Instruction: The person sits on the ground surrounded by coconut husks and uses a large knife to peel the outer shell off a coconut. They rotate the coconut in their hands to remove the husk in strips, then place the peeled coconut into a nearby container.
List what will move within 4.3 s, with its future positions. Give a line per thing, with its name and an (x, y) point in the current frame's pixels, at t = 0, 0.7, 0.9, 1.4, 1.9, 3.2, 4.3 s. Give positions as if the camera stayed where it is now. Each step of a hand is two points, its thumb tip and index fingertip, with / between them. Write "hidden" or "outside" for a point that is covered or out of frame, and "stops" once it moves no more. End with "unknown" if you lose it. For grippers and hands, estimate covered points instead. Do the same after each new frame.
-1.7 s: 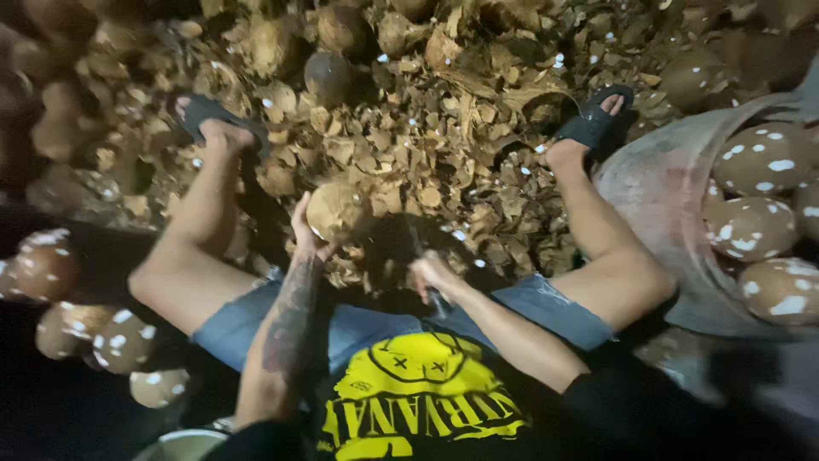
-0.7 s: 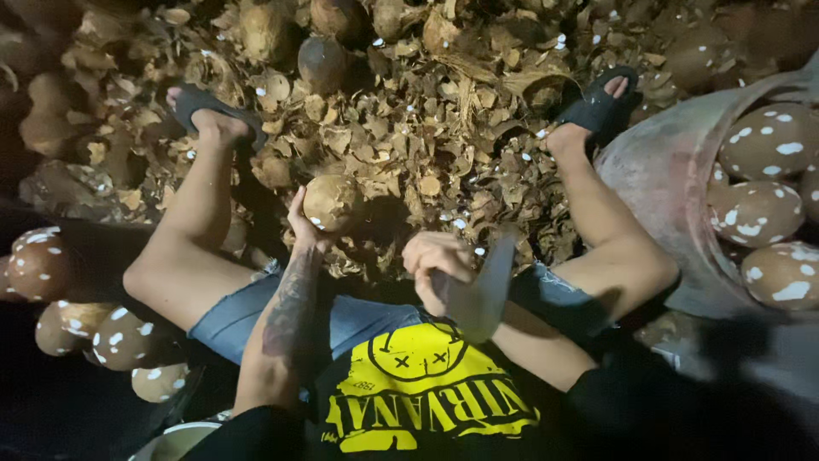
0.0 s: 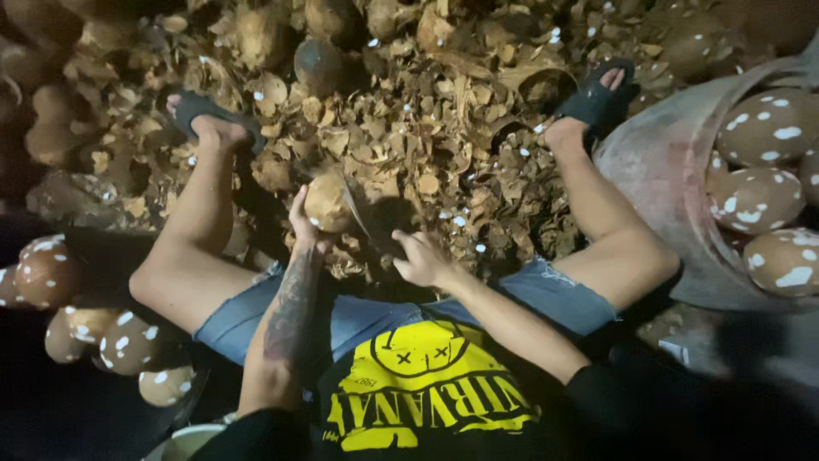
large curved knife: (371, 224) (530, 299) (410, 240) (406, 259) (418, 266) (370, 250) (377, 270)
right hand: (391, 268)/(401, 266) (418, 283)/(416, 277) (406, 273)/(416, 283) (399, 266)/(412, 260) (401, 270)/(402, 258) (404, 276)/(400, 262) (400, 288)/(399, 263)

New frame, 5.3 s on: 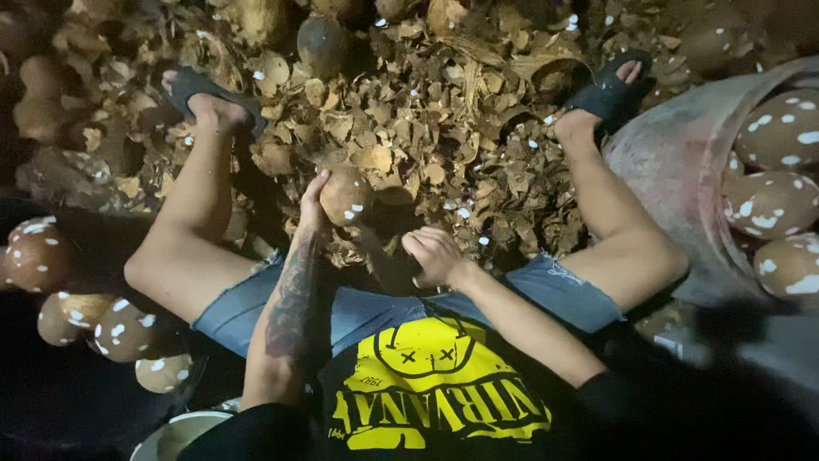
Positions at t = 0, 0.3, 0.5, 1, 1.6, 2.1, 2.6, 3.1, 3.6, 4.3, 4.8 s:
peeled coconut with white spots: (346, 196) (331, 200) (323, 192) (335, 199) (330, 203) (342, 199) (328, 186) (331, 192) (338, 186) (330, 195) (331, 191)
large curved knife: (384, 260) (418, 197) (420, 231) (401, 225) (402, 246) (391, 222) (405, 200) (397, 203) (415, 199) (394, 209) (382, 210)
left hand: (328, 171)/(346, 171) (291, 176)/(322, 171) (291, 179)/(319, 174) (302, 179)/(328, 173) (301, 188)/(325, 186) (316, 177)/(335, 175) (292, 177)/(319, 173) (304, 179)/(327, 173) (296, 178)/(326, 173) (296, 176)/(325, 171) (302, 178)/(326, 179)
right hand: (413, 278)/(412, 265) (425, 252)/(428, 244) (409, 275)/(415, 261) (405, 260)/(405, 253) (418, 305)/(407, 267) (397, 279)/(400, 247) (421, 262)/(428, 256) (419, 264)/(418, 248) (418, 251)/(422, 249) (410, 272)/(411, 250) (401, 271)/(403, 250)

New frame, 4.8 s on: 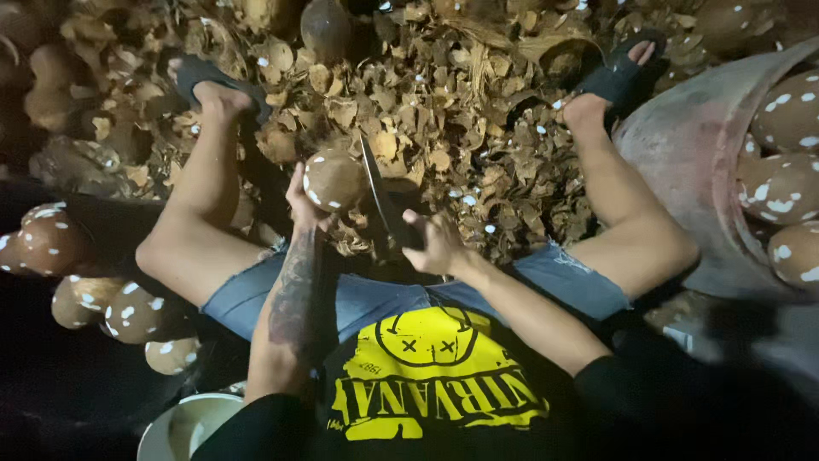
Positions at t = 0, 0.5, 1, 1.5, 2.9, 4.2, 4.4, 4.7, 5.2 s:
peeled coconut with white spots: (333, 181) (333, 181) (359, 174) (354, 185) (336, 187) (70, 287) (54, 300) (43, 308) hidden
large curved knife: (384, 199) (400, 177) (412, 195) (413, 212) (436, 154) hidden hidden hidden hidden
left hand: (304, 168)/(328, 168) (292, 165)/(324, 152) (326, 170)/(347, 157) (328, 166)/(350, 159) (310, 168)/(328, 163) outside/(40, 280) outside/(12, 297) (82, 203)/(112, 192) (380, 84)/(376, 86)
right hand: (404, 259)/(406, 239) (414, 242)/(422, 240) (414, 239)/(420, 246) (427, 251)/(434, 254) (425, 195)/(447, 172) (78, 328)/(30, 249) (70, 294)/(47, 245) (188, 133)/(178, 116) (497, 94)/(533, 62)

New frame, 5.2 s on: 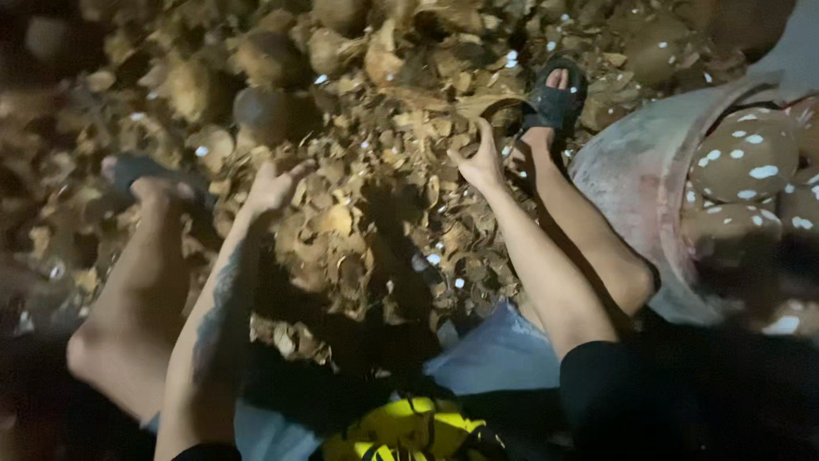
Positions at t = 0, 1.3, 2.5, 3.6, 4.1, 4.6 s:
golden fibrous coconut: hidden hidden hidden (427, 78) (334, 199) (336, 182)
oval hairy brown coconut: hidden hidden hidden (507, 117) (457, 185) (452, 171)
long strip of husk: hidden hidden hidden (503, 34) (466, 87) (462, 77)
left hand: (316, 165)/(314, 164) outside outside (403, 141)/(390, 72) (343, 232)/(306, 201) (347, 225)/(302, 194)
right hand: (440, 153)/(472, 117) (493, 5)/outside (564, 16)/outside (485, 128)/(541, 105) (426, 189)/(468, 172) (411, 196)/(424, 161)

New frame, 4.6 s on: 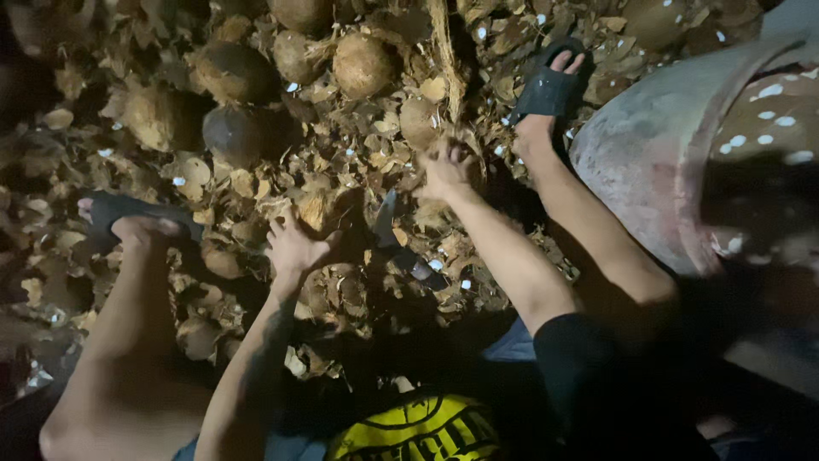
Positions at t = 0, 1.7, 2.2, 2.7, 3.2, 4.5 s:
golden fibrous coconut: (326, 207) (298, 246) stops
long strip of husk: (448, 70) (474, 42) outside outside hidden hidden
round tan coconut: (365, 65) (365, 65) (365, 65) (365, 65) (359, 69) (326, 184)
small pale coconut: (420, 120) (420, 120) (420, 120) (420, 120) (420, 120) (387, 146)
left hand: (344, 244)/(293, 217) (276, 215)/(250, 189) (284, 168)/(254, 145) (243, 177)/(231, 165) (336, 99)/(333, 57) (344, 223)/(318, 165)
right hand: (408, 204)/(417, 164) (451, 70)/(471, 54) (445, 8)/outside outside (563, 7)/(569, 11) (388, 184)/(395, 149)

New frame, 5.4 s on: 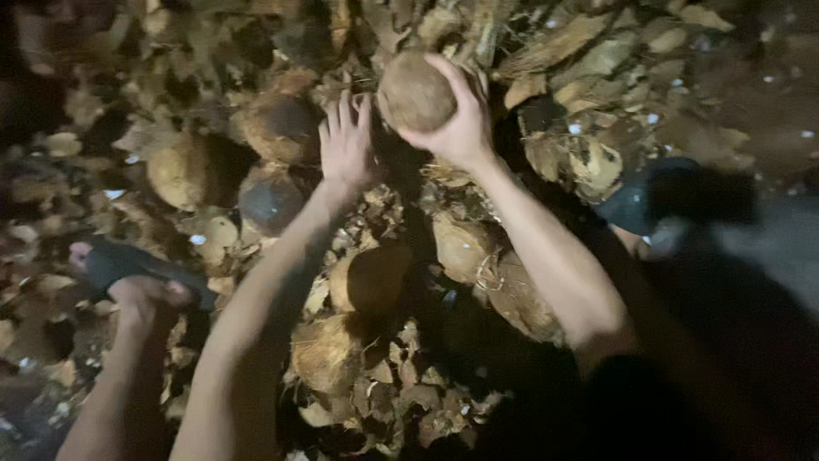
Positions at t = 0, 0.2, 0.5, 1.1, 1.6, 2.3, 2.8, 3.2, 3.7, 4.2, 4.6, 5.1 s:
large curved knife: (435, 328) (435, 328) (435, 328) (435, 328) (435, 328) (435, 328) (435, 328) (435, 328) (440, 351) (466, 409) outside hidden
round brown coconut: (417, 91) (490, 164) (517, 203) (493, 203) (479, 203) stops
small tufted coconut: (373, 119) (375, 119) (405, 173) (392, 219) (392, 219) (392, 219) (392, 219) (392, 219) hidden hidden hidden hidden
dark gray coconut: (273, 202) (273, 202) (273, 202) (289, 200) (276, 226) (300, 292) (291, 303) stops
brown coconut with dark patch: (280, 127) (280, 127) (280, 127) (280, 127) (281, 145) (416, 247) (427, 252) stops
large tan fibrous coconut: (189, 170) (189, 170) (189, 170) (189, 170) (189, 170) (189, 170) (189, 170) (198, 171) (241, 312) (291, 460) (311, 453) (312, 436)
left hand: (386, 171)/(370, 91) (370, 130)/(379, 94) (408, 217)/(389, 155) (316, 213)/(253, 171) (314, 244)/(251, 199) (318, 291)/(274, 252) (228, 169)/(137, 153) (232, 166)/(158, 147) (200, 315)/(202, 278) outside/(273, 423) outside/(292, 427) (258, 453)/(298, 402)
right hand: (396, 133)/(425, 62) (477, 212)/(510, 137) (487, 240)/(519, 180) (363, 189)/(373, 143) (257, 179)/(263, 106) (426, 289)/(404, 251) (445, 304)/(445, 280) (487, 396)/(473, 369) (455, 394)/(466, 366) (460, 427)/(475, 403) outside outside

